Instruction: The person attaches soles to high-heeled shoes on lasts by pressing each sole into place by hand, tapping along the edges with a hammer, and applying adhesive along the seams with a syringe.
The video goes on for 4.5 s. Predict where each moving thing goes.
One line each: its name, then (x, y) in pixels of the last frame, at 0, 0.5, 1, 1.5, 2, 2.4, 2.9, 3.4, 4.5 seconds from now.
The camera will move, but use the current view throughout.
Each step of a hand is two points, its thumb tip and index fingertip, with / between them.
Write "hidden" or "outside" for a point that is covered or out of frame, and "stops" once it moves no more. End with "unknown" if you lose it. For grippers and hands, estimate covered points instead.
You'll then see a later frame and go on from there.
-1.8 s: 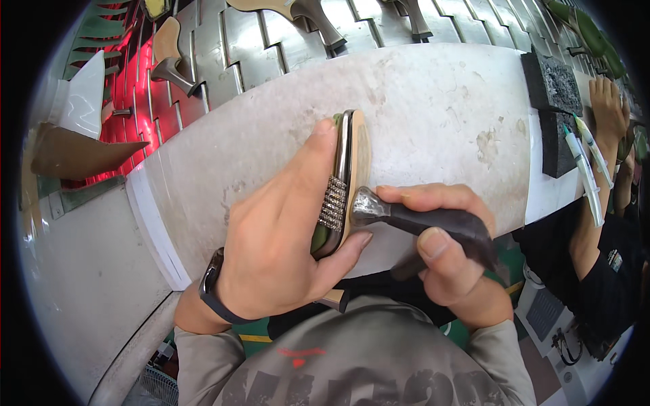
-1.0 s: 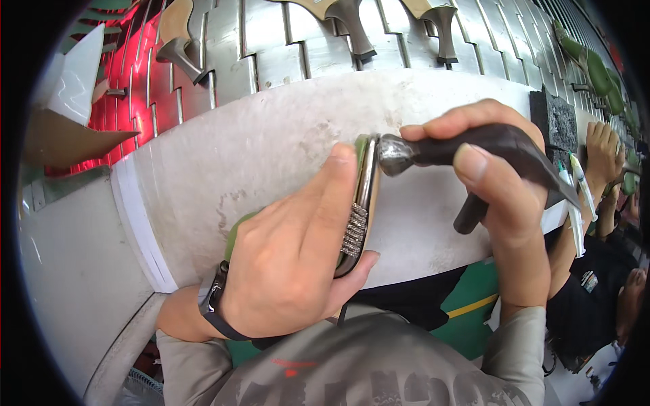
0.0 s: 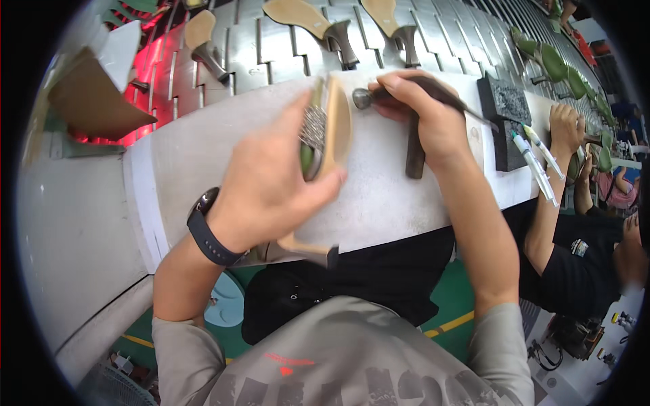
dark metal cobbler's hammer: (418, 99) (483, 376) (504, 352) (483, 352) (383, 317) (383, 239) (380, 298) (377, 293) (334, 140)
high-heeled shoe on green last: (317, 162) (322, 206) (321, 230) (293, 257) (265, 208) (261, 206) (263, 206) (262, 204) (272, 188)
left hand: (328, 172)/(307, 91) (412, 212)/(424, 137) (385, 228)/(427, 191) (379, 279)/(397, 282) (341, 248)/(291, 226) (331, 249)/(296, 220) (325, 245)/(296, 221) (333, 256)/(300, 226) (312, 258)/(261, 172)
right hand: (394, 80)/(383, 78) (439, 403)/(487, 346) (454, 396)/(487, 290) (427, 388)/(432, 318) (350, 310)/(349, 290) (342, 254)/(337, 223) (343, 294)/(337, 272) (339, 285)/(338, 259) (292, 150)/(305, 147)

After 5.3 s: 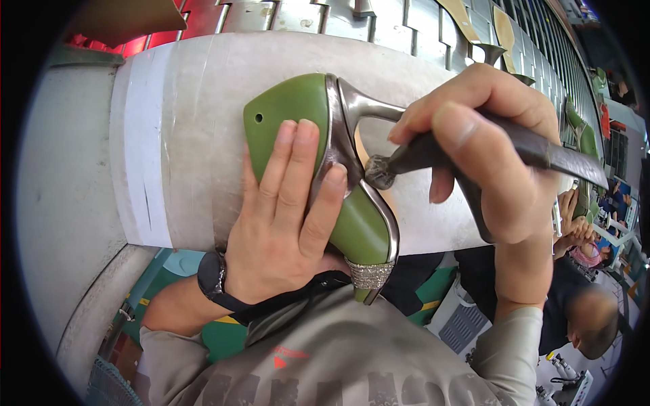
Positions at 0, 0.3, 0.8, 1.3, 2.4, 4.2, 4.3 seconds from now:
dark metal cobbler's hammer: (477, 147) (459, 145) (530, 300) (490, 266) (488, 193) stops
high-heeled shoe on green last: (335, 178) (343, 189) (395, 230) (407, 226) (554, 75) (570, 87) (570, 87)
rhinestone shoe upper on green last: hidden hidden hidden hidden outside (265, 43) (260, 32)
tan sole with metallic heel: (506, 46) (506, 46) (506, 46) (506, 46) (506, 46) (407, 127) (410, 115)
left hand: (355, 249)/(344, 157) (348, 238)/(353, 154) (387, 193)/(417, 183) (388, 195)/(425, 175) (463, 145)/(458, 148) (368, 182)/(381, 126) (364, 173)/(362, 123)
right hand: (466, 95)/(433, 117) (468, 97)/(436, 116) (566, 318)/(558, 308) (512, 258)/(488, 247) (568, 67)/(579, 74) (454, 144)/(404, 143) (453, 128)/(409, 127)

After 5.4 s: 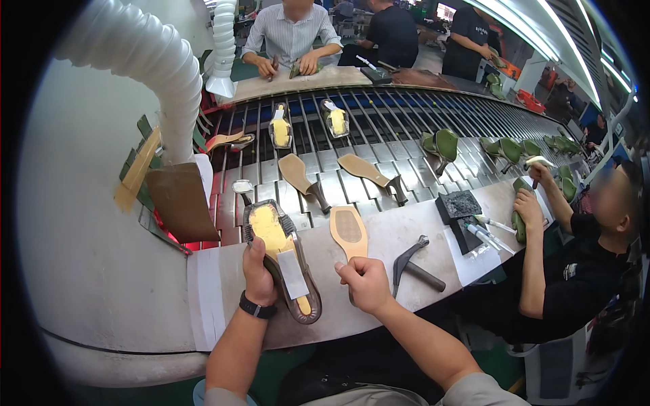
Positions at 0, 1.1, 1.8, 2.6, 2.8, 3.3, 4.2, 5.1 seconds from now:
rhinestone shoe upper on green last: (281, 259) (312, 240) (299, 263) (325, 261) (334, 258) (351, 258) (359, 267) (330, 267)
tan sole with metallic heel: (351, 246) (380, 318) (386, 295) (408, 309) (409, 307) (369, 334) (352, 336) (341, 283)
left hand: (251, 235)/(278, 226) (293, 257)/(310, 230) (289, 241)/(296, 215) (305, 251)/(316, 209) (302, 247)/(316, 208) (312, 264)/(343, 243) (314, 320)/(347, 282) (299, 227)/(332, 218)
right hand: (337, 263)/(346, 282) (379, 332)/(374, 324) (384, 306)/(374, 298) (404, 317)/(388, 314) (404, 318)/(387, 316) (371, 348)/(350, 344) (357, 343)/(336, 352) (353, 311)/(339, 307)

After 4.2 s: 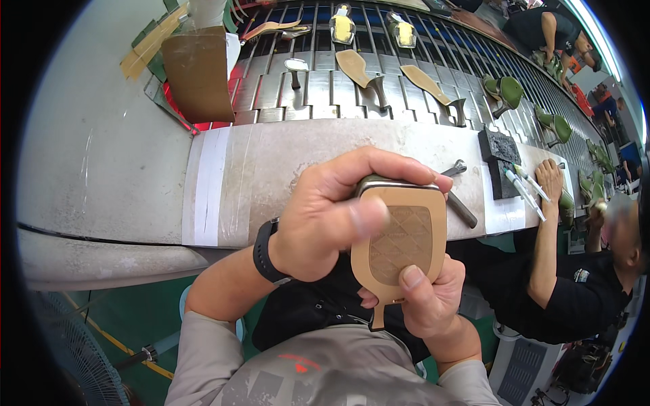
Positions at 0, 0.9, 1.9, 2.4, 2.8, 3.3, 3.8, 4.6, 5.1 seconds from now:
rhinestone shoe upper on green last: (391, 185) (359, 185) (357, 175) (329, 237) (340, 238) (405, 182) (416, 205) (362, 209) (350, 201)
tan sole with metallic heel: (398, 252) (400, 181) (401, 182) (308, 272) (315, 278) (382, 205) (416, 221) (371, 241) (360, 235)
left hand: (387, 208)/(423, 172) (378, 87)/(406, 100) (393, 225)/(400, 139) (321, 307)/(325, 215) (328, 310)/(329, 224) (374, 238)/(382, 163) (354, 170)/(366, 171) (344, 166)/(384, 195) (327, 167)/(374, 195)
right hand: (405, 261)/(373, 269) (406, 219)/(386, 213) (410, 211)/(396, 209) (346, 271)/(362, 264) (355, 267)/(375, 265) (403, 220)/(398, 243) (403, 243)/(378, 222) (389, 266)/(358, 254) (373, 253)/(345, 242)

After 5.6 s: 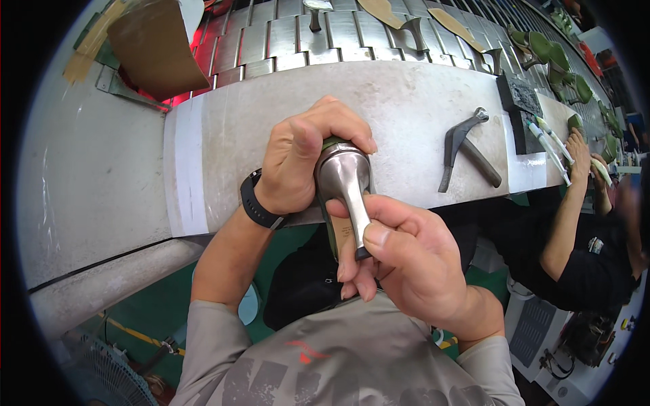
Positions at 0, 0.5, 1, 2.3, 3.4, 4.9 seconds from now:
rhinestone shoe upper on green last: (333, 157) (338, 165) (360, 173) (347, 167) (376, 283) (386, 285)
tan sole with metallic heel: (349, 205) (361, 187) (387, 176) (367, 186) (401, 283) (409, 283)
left hand: (298, 125)/(366, 148) (362, 105)/(367, 112) (375, 57)/(397, 92) (365, 81)/(380, 99) (428, 198)/(416, 226) (440, 216)/(419, 220)
right hand: (368, 223)/(328, 206) (379, 153)/(364, 177) (402, 118)/(431, 147) (414, 138)/(401, 146) (408, 269)/(405, 273) (394, 265)/(402, 257)

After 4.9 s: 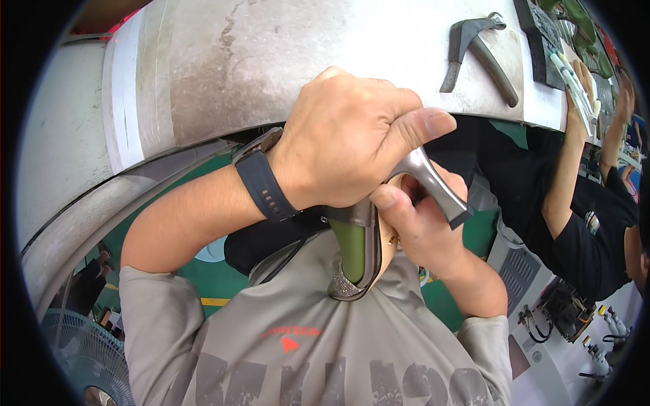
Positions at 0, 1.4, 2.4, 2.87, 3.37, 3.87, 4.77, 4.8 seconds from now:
rhinestone shoe upper on green last: (355, 218) (366, 221) (292, 186) (248, 53) (243, 51) (224, 58) (259, 34) (258, 33)
tan sole with metallic heel: (389, 218) (398, 212) (317, 198) (267, 98) (245, 113) (257, 117) (260, 78) (259, 77)
left hand: (441, 117)/(407, 126) (431, 119)/(411, 111) (270, 113)/(251, 42) (247, 137)/(211, 59) (263, 129)/(227, 69) (263, 115)/(239, 72) (248, 84)/(245, 29) (245, 84)/(243, 30)
right hand: (367, 189)/(380, 179) (389, 182)/(396, 174) (345, 263)/(314, 136) (292, 102)/(268, 54) (265, 106)/(270, 72) (272, 91)/(253, 48) (281, 53)/outside (282, 55)/outside

